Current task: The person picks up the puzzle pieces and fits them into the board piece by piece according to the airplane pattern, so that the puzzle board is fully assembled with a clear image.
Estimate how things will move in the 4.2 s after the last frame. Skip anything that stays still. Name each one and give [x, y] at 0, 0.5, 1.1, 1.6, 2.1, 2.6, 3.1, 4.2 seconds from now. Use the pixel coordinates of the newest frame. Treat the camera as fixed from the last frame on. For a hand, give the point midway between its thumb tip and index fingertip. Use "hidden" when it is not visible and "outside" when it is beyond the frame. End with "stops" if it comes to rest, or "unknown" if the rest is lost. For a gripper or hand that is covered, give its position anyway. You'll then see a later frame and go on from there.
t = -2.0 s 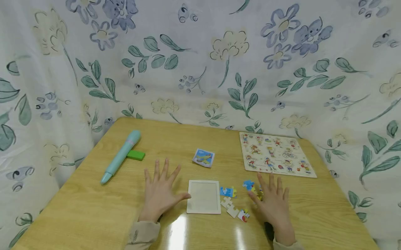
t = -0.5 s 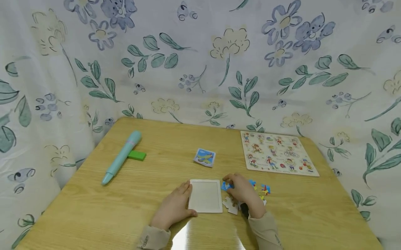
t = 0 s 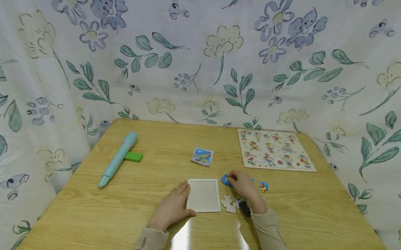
blue corner puzzle piece with cloud: [226, 181] [210, 186] [194, 188] stops
blue and yellow edge puzzle piece: [232, 188] [232, 188] [232, 188] [232, 188] [232, 188] [234, 186] [233, 184] [224, 179]
right hand: [222, 179] [205, 181] [191, 184] [196, 183] [233, 183] [229, 186] [227, 184] [221, 176]

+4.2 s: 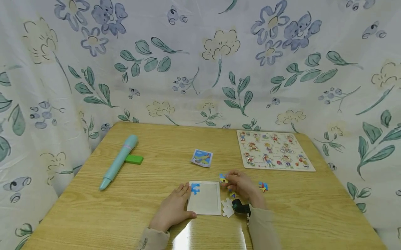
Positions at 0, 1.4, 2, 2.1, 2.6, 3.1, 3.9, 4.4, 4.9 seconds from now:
blue and yellow edge puzzle piece: [224, 179] [194, 196] stops
blue sky edge puzzle piece: [239, 181] [239, 181] [239, 181] [239, 181] [240, 187] [241, 188] [246, 191] [237, 181] [211, 187]
right hand: [221, 177] [192, 195] [192, 191] [196, 190] [231, 180] [238, 186] [237, 191] [233, 179] [209, 186]

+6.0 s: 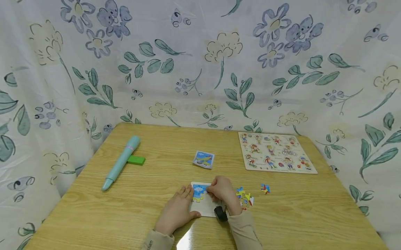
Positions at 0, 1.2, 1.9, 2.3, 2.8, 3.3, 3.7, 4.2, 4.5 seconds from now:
blue puzzle piece with red airplane tail: [265, 188] hidden [262, 186] [247, 184] [221, 190] [214, 191] stops
right hand: [205, 191] [242, 186] [253, 186] [242, 179] [218, 185] [210, 188] [211, 186] [226, 186] [240, 187]

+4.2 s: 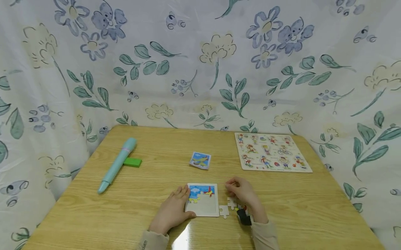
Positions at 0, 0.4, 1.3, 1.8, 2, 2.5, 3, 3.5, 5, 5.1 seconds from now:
puzzle piece with yellow airplane body: [238, 191] [238, 191] [237, 188] [214, 194] [204, 197] stops
puzzle piece with yellow and red wing: [245, 196] [245, 196] [245, 196] [245, 196] [245, 196] [245, 196] [245, 196] hidden [236, 190] [229, 192]
right hand: [222, 186] [236, 186] [236, 189] [214, 190] [203, 193] [200, 196] [200, 195] [229, 186] [234, 188] [228, 188]

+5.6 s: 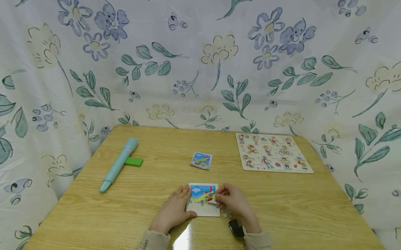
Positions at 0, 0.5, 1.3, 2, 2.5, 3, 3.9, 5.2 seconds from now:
puzzle piece with yellow and red wing: [212, 199] [204, 207] stops
edge puzzle piece with tail fin and plain back: [233, 203] [233, 203] [233, 203] [233, 203] [233, 200] [234, 198] [225, 195] [223, 190]
right hand: [211, 195] [201, 201] [200, 206] [222, 194] [226, 199] [230, 196] [222, 190] [220, 188]

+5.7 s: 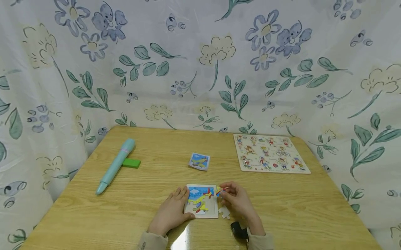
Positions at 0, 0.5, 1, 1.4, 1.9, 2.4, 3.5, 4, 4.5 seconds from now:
edge puzzle piece with tail fin and plain back: [219, 191] [220, 191] [214, 194] [211, 198] stops
corner puzzle piece with plain back: [224, 212] [224, 212] [224, 212] hidden hidden hidden [232, 203] [233, 201] [235, 196]
right hand: [217, 190] [218, 190] [212, 192] [207, 194] [206, 195] [206, 195] [226, 190] [226, 199] [229, 195]

